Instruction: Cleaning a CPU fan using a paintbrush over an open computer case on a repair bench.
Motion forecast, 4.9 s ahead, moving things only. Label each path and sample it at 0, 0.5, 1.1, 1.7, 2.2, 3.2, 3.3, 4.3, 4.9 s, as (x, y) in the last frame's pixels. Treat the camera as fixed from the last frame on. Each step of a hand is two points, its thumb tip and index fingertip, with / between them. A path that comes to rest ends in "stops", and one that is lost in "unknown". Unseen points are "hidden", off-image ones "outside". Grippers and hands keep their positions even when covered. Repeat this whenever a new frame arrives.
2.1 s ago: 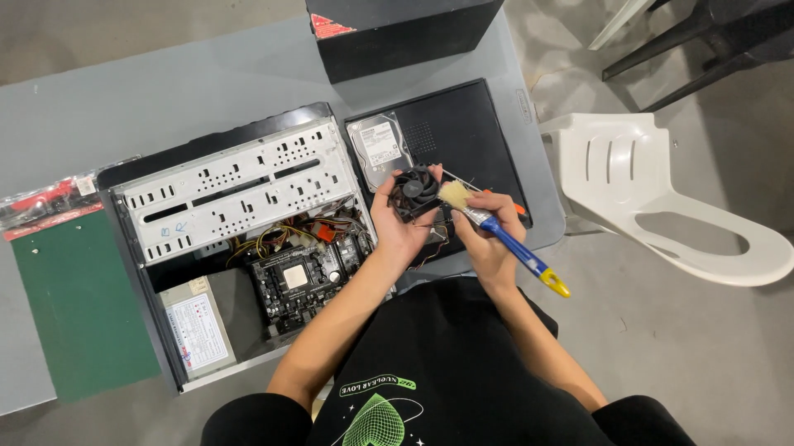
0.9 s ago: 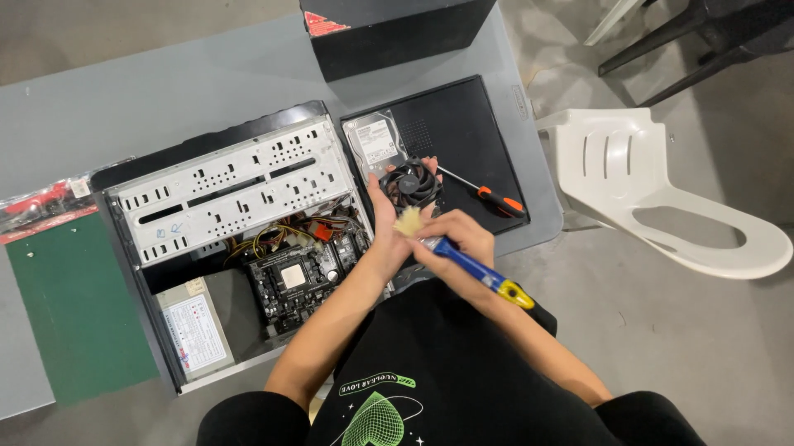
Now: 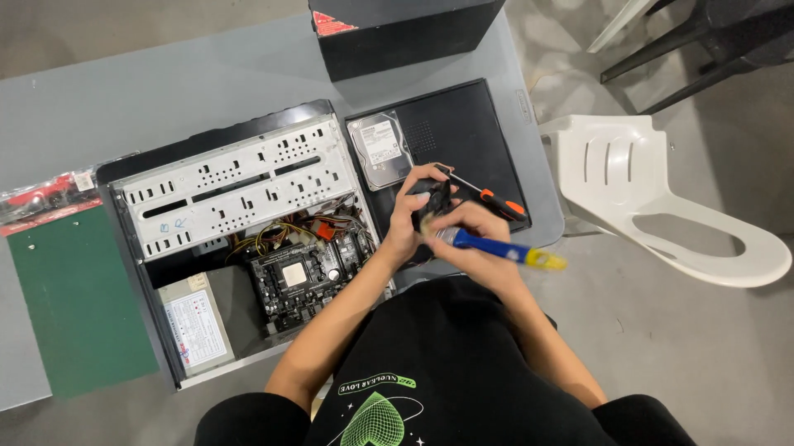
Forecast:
blue and yellow paintbrush: (491, 247) (497, 232) (499, 240) (500, 231) (495, 228) (493, 226) (493, 213) (510, 230) (483, 230)
left hand: (426, 193)/(441, 177) (416, 189)/(435, 179) (417, 182)/(441, 175) (406, 172)/(429, 169) (414, 174)/(431, 169) (424, 176)/(441, 173) (416, 172)/(434, 169) (427, 180)/(448, 175) (428, 185)/(441, 174)
right hand: (427, 239)/(435, 224) (447, 211)/(456, 200) (452, 212)/(452, 203) (449, 222)/(453, 209) (453, 206)/(461, 191) (439, 225)/(439, 210) (466, 197)/(472, 190) (454, 218)/(455, 208) (458, 215)/(467, 206)

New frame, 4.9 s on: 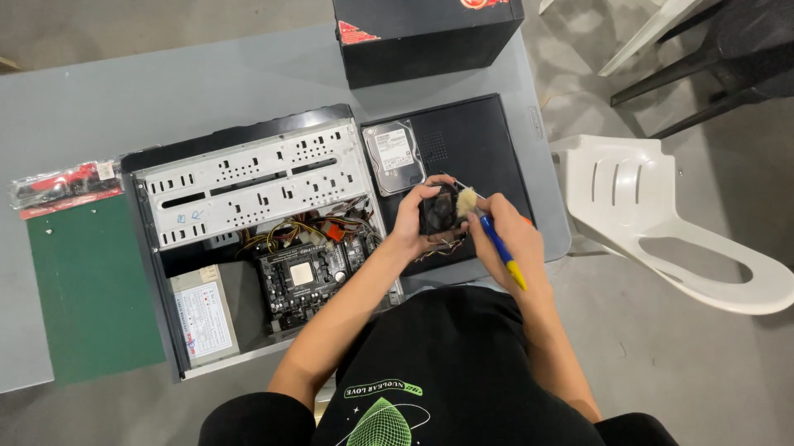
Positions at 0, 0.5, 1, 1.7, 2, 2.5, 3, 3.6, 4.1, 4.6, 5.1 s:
blue and yellow paintbrush: (493, 238) (508, 234) (525, 240) (504, 231) (510, 235) (500, 232) (510, 242) (495, 239) (481, 248) (487, 240) (493, 249)
left hand: (439, 192)/(453, 183) (448, 199)/(462, 185) (447, 189)/(468, 189) (446, 194)/(459, 191) (444, 188)/(467, 188) (444, 187)/(466, 184) (431, 182)/(461, 179) (426, 188)/(461, 180) (432, 187)/(461, 181) (424, 185)/(457, 179) (419, 183)/(450, 173)
right hand: (468, 221)/(478, 213) (474, 215)/(481, 210) (474, 222)/(473, 216) (463, 214)/(463, 204) (459, 221)/(455, 216) (475, 226)/(479, 218) (470, 222)/(477, 212) (453, 222)/(458, 213) (448, 229)/(450, 220) (450, 222)/(454, 213) (449, 227)/(455, 216)

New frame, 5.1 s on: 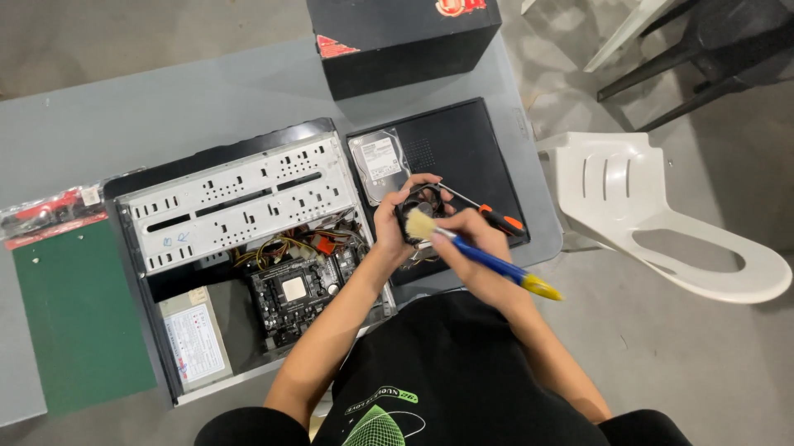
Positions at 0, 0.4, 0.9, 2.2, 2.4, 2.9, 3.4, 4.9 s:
blue and yellow paintbrush: (481, 256) (485, 262) (480, 254) (487, 250) (465, 272) (486, 244) (467, 266) (509, 231)
left hand: (406, 193)/(436, 181) (416, 199)/(445, 187) (404, 200)/(438, 188) (407, 202)/(435, 185) (400, 198)/(427, 180) (402, 202)/(432, 184) (402, 203)/(429, 186) (425, 203)/(446, 192)
right hand: (436, 236)/(442, 225) (437, 244)/(441, 235) (439, 235)/(440, 225) (453, 220)/(462, 214) (414, 274)/(416, 264) (446, 219)/(451, 211) (418, 258)/(423, 245) (460, 217)/(459, 215)

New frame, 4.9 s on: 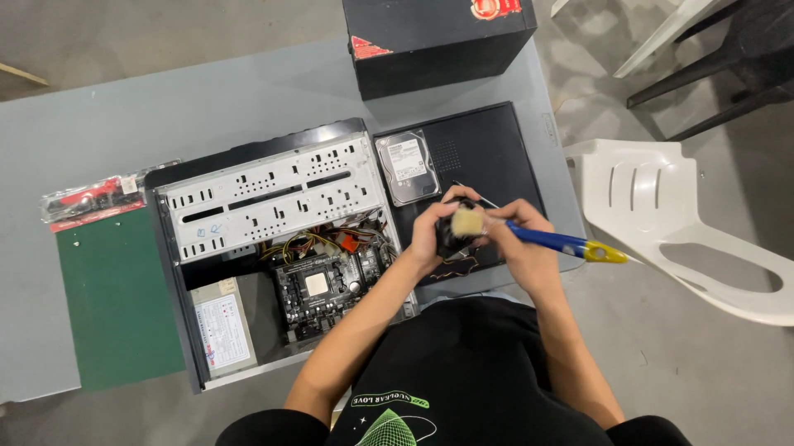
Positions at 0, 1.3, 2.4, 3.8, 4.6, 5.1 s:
black CPU fan: (457, 225) (456, 225) (449, 217) (463, 206) (460, 205) (453, 197)
blue and yellow paintbrush: (538, 238) (535, 239) (530, 234) (509, 245) (504, 240) (500, 240)
left hand: (453, 205)/(474, 195) (451, 203)/(470, 192) (439, 203)/(463, 185) (454, 190)/(451, 194) (444, 189)/(443, 201) (431, 182)/(438, 184)
right hand: (489, 221)/(488, 218) (491, 212)/(489, 210) (495, 210)/(499, 202) (461, 241)/(456, 232) (461, 221)/(461, 211) (474, 217)/(478, 206)

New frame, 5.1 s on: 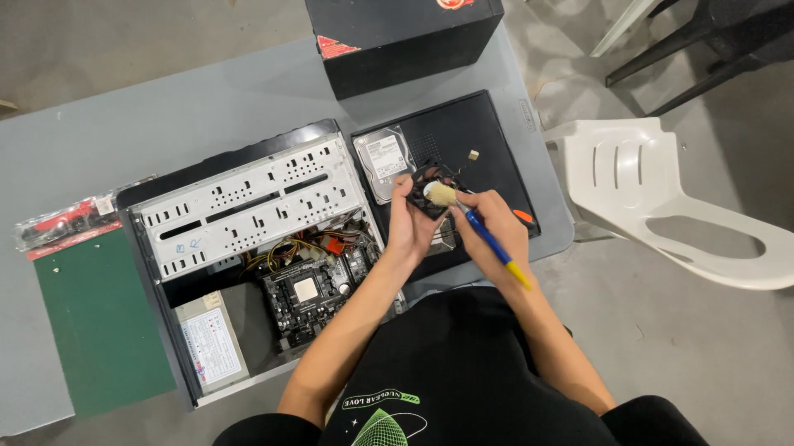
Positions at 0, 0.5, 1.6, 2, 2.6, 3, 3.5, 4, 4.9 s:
black CPU fan: (433, 192) (437, 195) (427, 190) (443, 196) (440, 198) (443, 197) (467, 177) (446, 137) (446, 132)
blue and yellow paintbrush: (481, 232) (476, 238) (467, 254) (484, 249) (522, 217) (512, 212) (508, 181) (474, 138) (497, 152)
left hand: (410, 179)/(417, 180) (426, 184)/(436, 161) (407, 184)/(415, 157) (428, 189)/(437, 164) (420, 177)/(435, 174) (425, 188)/(429, 189) (465, 228)/(444, 197) (448, 245)/(433, 232) (420, 213)/(425, 199)
right hand: (454, 211)/(456, 199) (452, 224)/(448, 213) (430, 234)/(432, 223) (446, 226)/(452, 221) (499, 224)/(483, 215) (488, 197)/(467, 213) (480, 172)/(478, 175) (460, 131)/(462, 130) (441, 235)/(441, 201)

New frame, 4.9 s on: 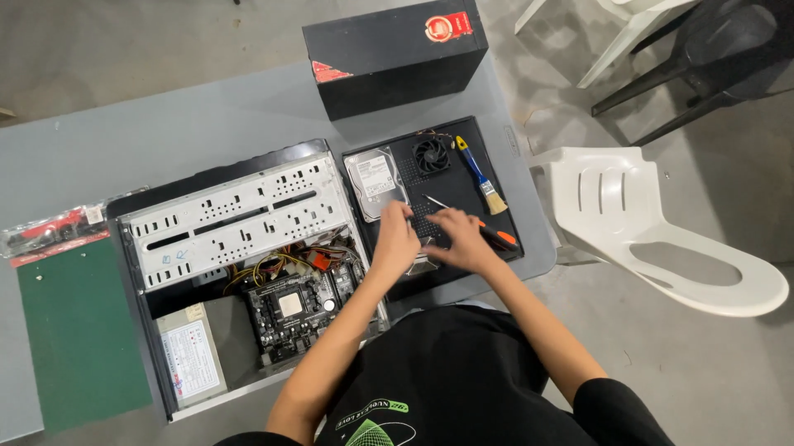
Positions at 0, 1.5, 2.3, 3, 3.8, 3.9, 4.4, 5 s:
blue and yellow paintbrush: (479, 175) (479, 175) (494, 172) (495, 218) (482, 243) (475, 235) (480, 231) (507, 250)
metal heatsink retention clip: (422, 254) (432, 246) (418, 210) (421, 220) (424, 217) (423, 217) (413, 213) (428, 214)
left hand: (404, 230)/(409, 216) (438, 245)/(441, 248) (419, 199)/(435, 214) (422, 215)/(434, 216) (425, 212)/(433, 191) (424, 214)/(430, 189) (415, 208)/(426, 186) (423, 216)/(432, 180)
right hand: (425, 252)/(426, 219) (455, 233)/(449, 228) (496, 199)/(509, 195) (445, 221)/(446, 217) (463, 219)/(457, 206) (455, 214)/(449, 199) (465, 209)/(473, 198) (483, 217)/(481, 214)

